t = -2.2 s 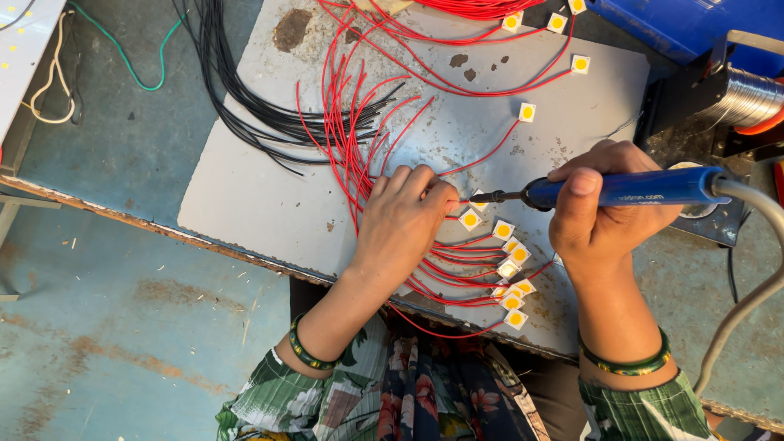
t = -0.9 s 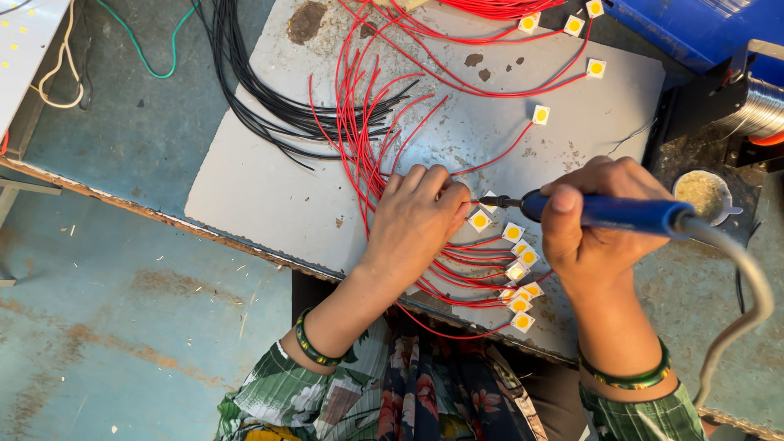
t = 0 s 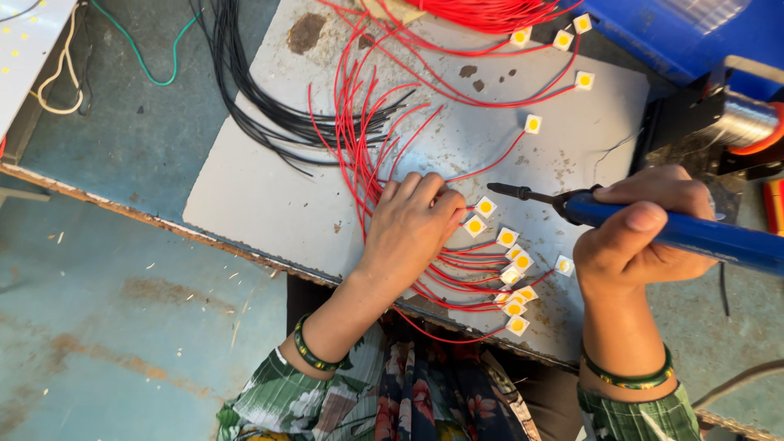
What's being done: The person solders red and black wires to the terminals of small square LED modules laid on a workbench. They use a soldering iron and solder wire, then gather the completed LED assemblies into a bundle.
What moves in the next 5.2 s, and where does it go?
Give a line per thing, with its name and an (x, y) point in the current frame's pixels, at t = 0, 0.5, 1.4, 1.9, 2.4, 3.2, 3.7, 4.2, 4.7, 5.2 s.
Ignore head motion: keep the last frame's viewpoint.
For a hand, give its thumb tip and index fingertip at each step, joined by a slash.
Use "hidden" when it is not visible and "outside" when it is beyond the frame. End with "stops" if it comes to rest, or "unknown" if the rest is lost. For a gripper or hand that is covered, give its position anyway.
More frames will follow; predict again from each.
blue-handled soldering iron: (637, 222) outside outside outside stops
bundle of red wires with LED modules: (402, 257) (402, 257) (402, 257) (402, 257) (402, 257) (402, 257) (402, 257) (390, 219) stops
left hand: (462, 216)/(455, 208) (444, 209)/(441, 193) (426, 210)/(420, 203) (411, 218)/(409, 211) (423, 215)/(419, 208) outside outside (455, 87)/(455, 55) (425, 157)/(434, 146) (427, 192)/(427, 173)
right hand: (647, 208)/(634, 192) outside outside (459, 339)/(474, 335) (459, 330)/(463, 326) (464, 312)/(474, 313) (467, 309)/(468, 306) (460, 314)/(469, 315) (487, 298)/(496, 295) (507, 281)/(513, 275)

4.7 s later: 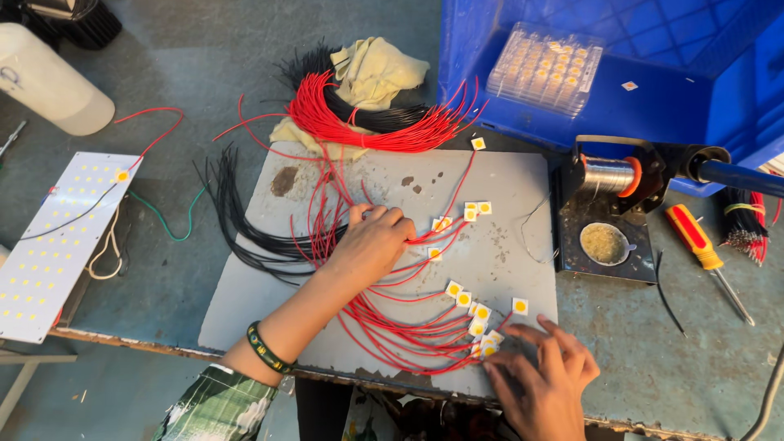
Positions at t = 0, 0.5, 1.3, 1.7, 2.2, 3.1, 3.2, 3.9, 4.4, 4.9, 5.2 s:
left hand: (404, 247)/(408, 238) (411, 277)/(408, 261) (477, 197)/(462, 188) (457, 173)/(449, 171) (446, 317)/(435, 303) (418, 282)/(410, 273) (436, 278)/(427, 269) (422, 320)/(409, 287) (421, 355)/(417, 303) (421, 311)/(419, 300) (419, 314)/(414, 291)
right hand: (489, 367)/(496, 362) (502, 346)/(505, 338) (494, 347)/(498, 339) (487, 347)/(491, 339) (490, 345)/(492, 336) (491, 342)/(493, 332) (491, 342)/(494, 332) (497, 345)/(500, 335) (498, 345)/(502, 333) (508, 353)/(513, 348) (489, 381)/(495, 376)

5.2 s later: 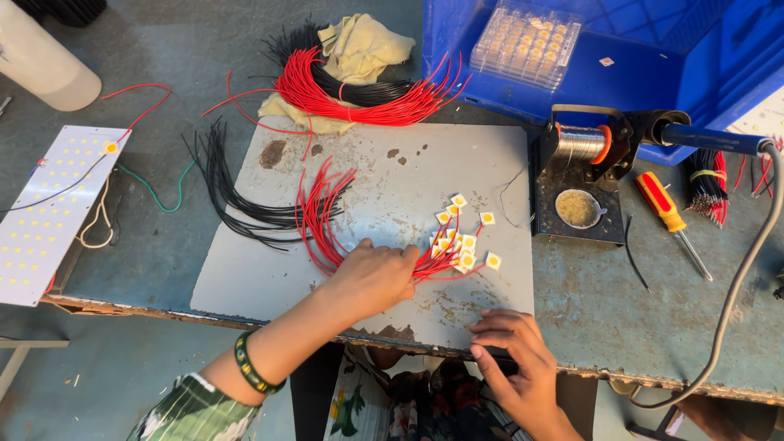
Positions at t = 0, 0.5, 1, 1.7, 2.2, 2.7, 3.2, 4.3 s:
bundle of red wires with LED modules: (374, 267) (379, 269) (384, 245) (434, 253) (533, 273) (559, 274) (562, 246) (530, 236)
left hand: (407, 288)/(402, 265) (408, 291)/(402, 266) (417, 263)/(421, 202) (364, 243)/(374, 209) (589, 388)/(594, 370) (635, 343)/(634, 322) (630, 311)/(626, 303) (432, 237)/(428, 211)
right hand: (473, 346)/(478, 341) (467, 348)/(471, 341) (440, 243)/(410, 244) (504, 143)/(498, 161) (451, 245)/(457, 259) (457, 229)/(471, 218) (474, 299)/(478, 252) (380, 351)/(382, 331)

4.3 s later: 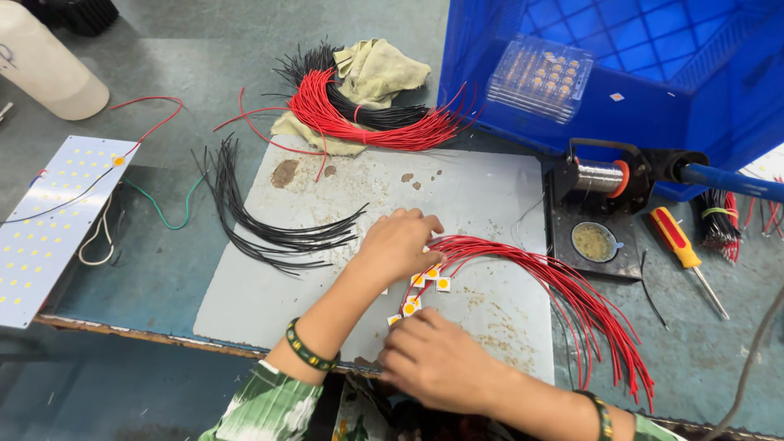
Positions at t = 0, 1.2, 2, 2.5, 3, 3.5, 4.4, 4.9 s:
bundle of red wires with LED modules: (539, 263) (536, 272) (537, 276) (537, 284) (538, 269) (535, 261) (530, 252) (528, 250)
left hand: (439, 260)/(434, 234) (445, 236)/(449, 221) (452, 229)/(452, 222) (495, 253)/(496, 244) (469, 232)/(467, 215) (446, 270)/(447, 260) (417, 259)/(420, 253) (405, 254)/(414, 257)
right hand: (386, 379)/(389, 359) (475, 290)/(478, 273) (491, 299)/(492, 290) (479, 301)/(487, 276) (484, 282)/(486, 271) (496, 301)/(492, 296) (496, 289)/(473, 276) (493, 286)/(475, 278)

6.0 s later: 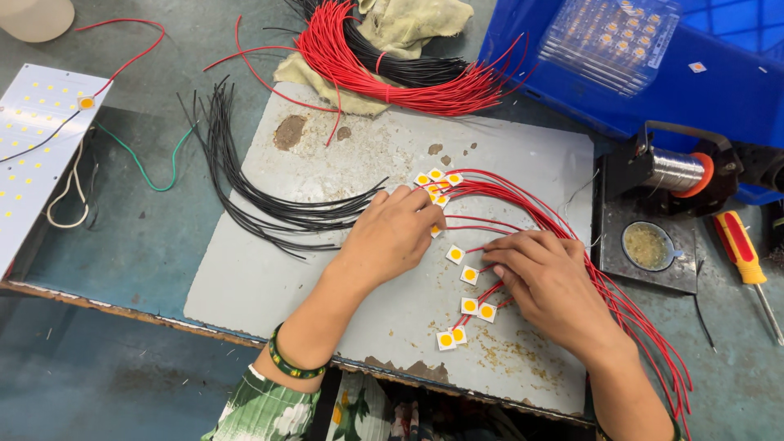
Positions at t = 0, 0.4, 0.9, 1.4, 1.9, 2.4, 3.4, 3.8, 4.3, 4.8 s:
bundle of red wires with LED modules: (557, 239) (556, 239) (561, 242) (566, 246) (572, 255) (583, 271) (568, 271) stops
left hand: (426, 233)/(437, 228) (403, 221)/(408, 225) (454, 308)/(464, 290) (456, 290)/(461, 273) (449, 341)/(453, 317) (431, 321)/(435, 308) (361, 180)/(354, 176) (331, 186)/(328, 175) (282, 235)/(293, 196) (306, 238)/(305, 228)
right hand: (498, 274)/(486, 258) (516, 272)/(496, 266) (515, 278)/(494, 263) (512, 309)/(504, 291) (501, 297)/(496, 284) (511, 254)/(513, 243) (500, 234)/(507, 227) (505, 237)/(510, 231) (506, 238)/(510, 233) (516, 238)/(521, 232)

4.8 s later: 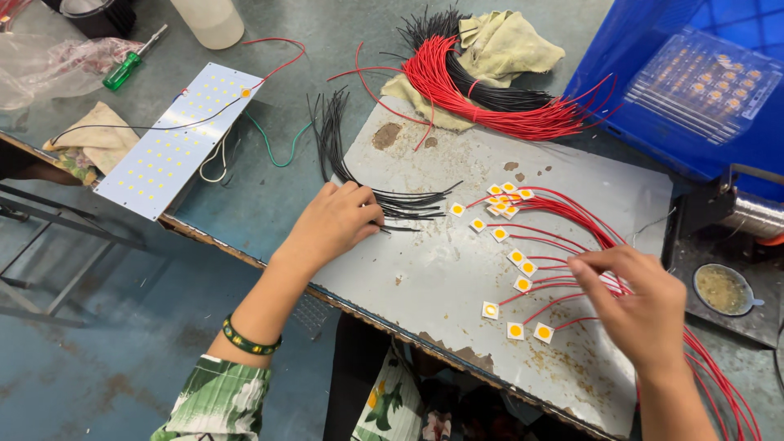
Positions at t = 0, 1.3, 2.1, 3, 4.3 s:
blue-handled soldering iron: hidden outside outside (719, 381) (692, 396)
single black wire: (349, 220) (383, 260) (365, 282) (383, 283) (389, 291)
left hand: (376, 233)/(376, 223) (494, 347)/(493, 337) (495, 331)/(493, 320) (519, 348)/(508, 340) (514, 368)/(519, 350)
right hand: (578, 264)/(583, 260) outside outside (752, 403)/(742, 360) (699, 413)/(687, 362)

